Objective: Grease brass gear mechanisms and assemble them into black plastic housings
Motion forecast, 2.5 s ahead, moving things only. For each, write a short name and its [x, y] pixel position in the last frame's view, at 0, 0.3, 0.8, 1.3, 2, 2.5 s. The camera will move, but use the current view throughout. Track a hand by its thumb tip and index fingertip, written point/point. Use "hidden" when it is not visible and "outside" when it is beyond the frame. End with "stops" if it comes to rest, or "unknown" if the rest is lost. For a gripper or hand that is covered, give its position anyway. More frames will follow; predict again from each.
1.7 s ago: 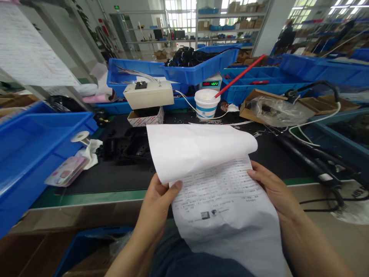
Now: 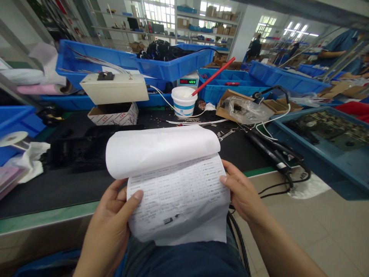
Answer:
left hand: [145, 188]/[132, 171] [145, 188]/[130, 171] [140, 192]/[128, 177] [139, 195]/[128, 179] [140, 190]/[128, 176] [139, 192]/[127, 176]
right hand: [219, 175]/[214, 161] [213, 184]/[210, 164] [211, 184]/[209, 167] [209, 185]/[209, 167] [209, 185]/[205, 167] [210, 185]/[206, 166]

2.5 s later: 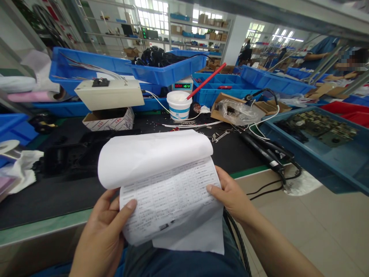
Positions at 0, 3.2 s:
left hand: [136, 196]/[124, 181] [83, 203]/[86, 195]
right hand: [206, 186]/[202, 168] [214, 184]/[203, 165]

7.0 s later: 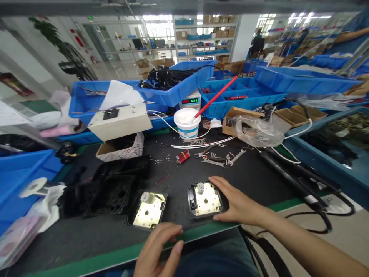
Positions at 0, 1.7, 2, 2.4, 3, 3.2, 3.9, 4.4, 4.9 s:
black plastic housing: [206, 201] [188, 205] [190, 203] [199, 205] [199, 203] [197, 203] [199, 203] [199, 206] [199, 189]
brass gear mechanism: [206, 199] [187, 203] [190, 200] [201, 203] [201, 201] [200, 201] [200, 201] [200, 204] hidden
right hand: [216, 222]/[208, 180] [195, 228]/[191, 185] [198, 227]/[194, 183] [205, 231]/[200, 184] [205, 226]/[197, 183] [204, 227]/[197, 183] [205, 227]/[197, 184] [206, 231]/[197, 186] [214, 172]/[201, 188]

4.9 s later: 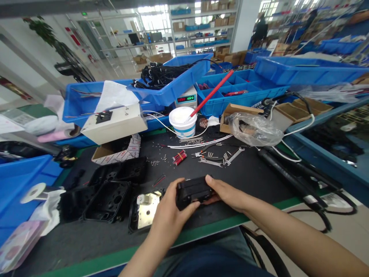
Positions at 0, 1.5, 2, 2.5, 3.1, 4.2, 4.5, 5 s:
black plastic housing: [194, 192] [192, 191] [181, 196] stops
brass gear mechanism: hidden [189, 187] [179, 191] [166, 195] [167, 191] [173, 206] [179, 214] [173, 202]
dark metal shaft: hidden hidden hidden hidden hidden [187, 185] [182, 187] [175, 189]
right hand: [207, 175]/[196, 190] [201, 205]/[200, 195] [233, 140]/[232, 139] [242, 128]/[240, 129] unknown

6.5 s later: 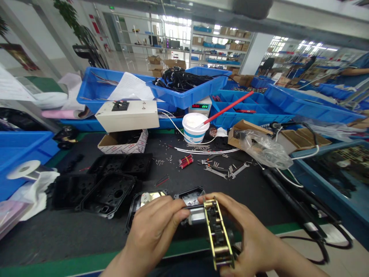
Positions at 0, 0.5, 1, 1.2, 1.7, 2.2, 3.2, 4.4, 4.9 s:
black plastic housing: [193, 202] [193, 202] [193, 202] [193, 202] [193, 202] [193, 202] [193, 202] [200, 207] [200, 211]
brass gear mechanism: [217, 232] [215, 231] [218, 229] [216, 231] [217, 233] [219, 231] [193, 223] [198, 208] [198, 205]
dark metal shaft: [193, 206] [193, 205] [191, 206] [194, 208] [192, 209] [192, 206] [177, 192] hidden [202, 187]
left hand: [186, 212]/[188, 211] [184, 206]/[180, 229] [184, 211]/[187, 218] [183, 208]/[183, 225] [183, 213]/[187, 220] [181, 213]/[189, 210] [186, 197]/[188, 199] [204, 192]/[198, 189] [186, 238]/[198, 213]
right hand: outside/[203, 202] [221, 267]/[202, 200] [223, 272]/[203, 199] [222, 272]/[202, 201] [221, 262]/[207, 199] [221, 269]/[207, 197] [214, 248]/[205, 180] [204, 227]/[201, 185] [206, 229]/[204, 190]

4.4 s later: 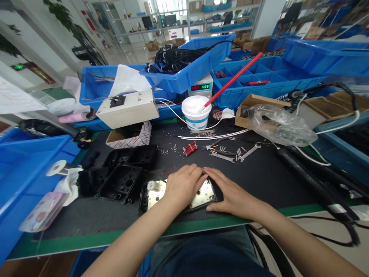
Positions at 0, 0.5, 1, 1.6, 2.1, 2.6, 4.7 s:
black plastic housing: [202, 192] [203, 196] [207, 192] [204, 188] [202, 184] [202, 184] [204, 199]
left hand: [205, 177]/[200, 175] [192, 219]/[200, 198] [206, 199]/[198, 182] [191, 170]/[193, 171] [190, 164]/[191, 172] [191, 164]/[191, 173] [191, 228]/[196, 224]
right hand: [208, 210]/[203, 171] [209, 211]/[207, 176] [218, 164]/[215, 181] [213, 159]/[211, 173] [208, 157]/[211, 170] [206, 157]/[215, 173] [212, 222]/[211, 199]

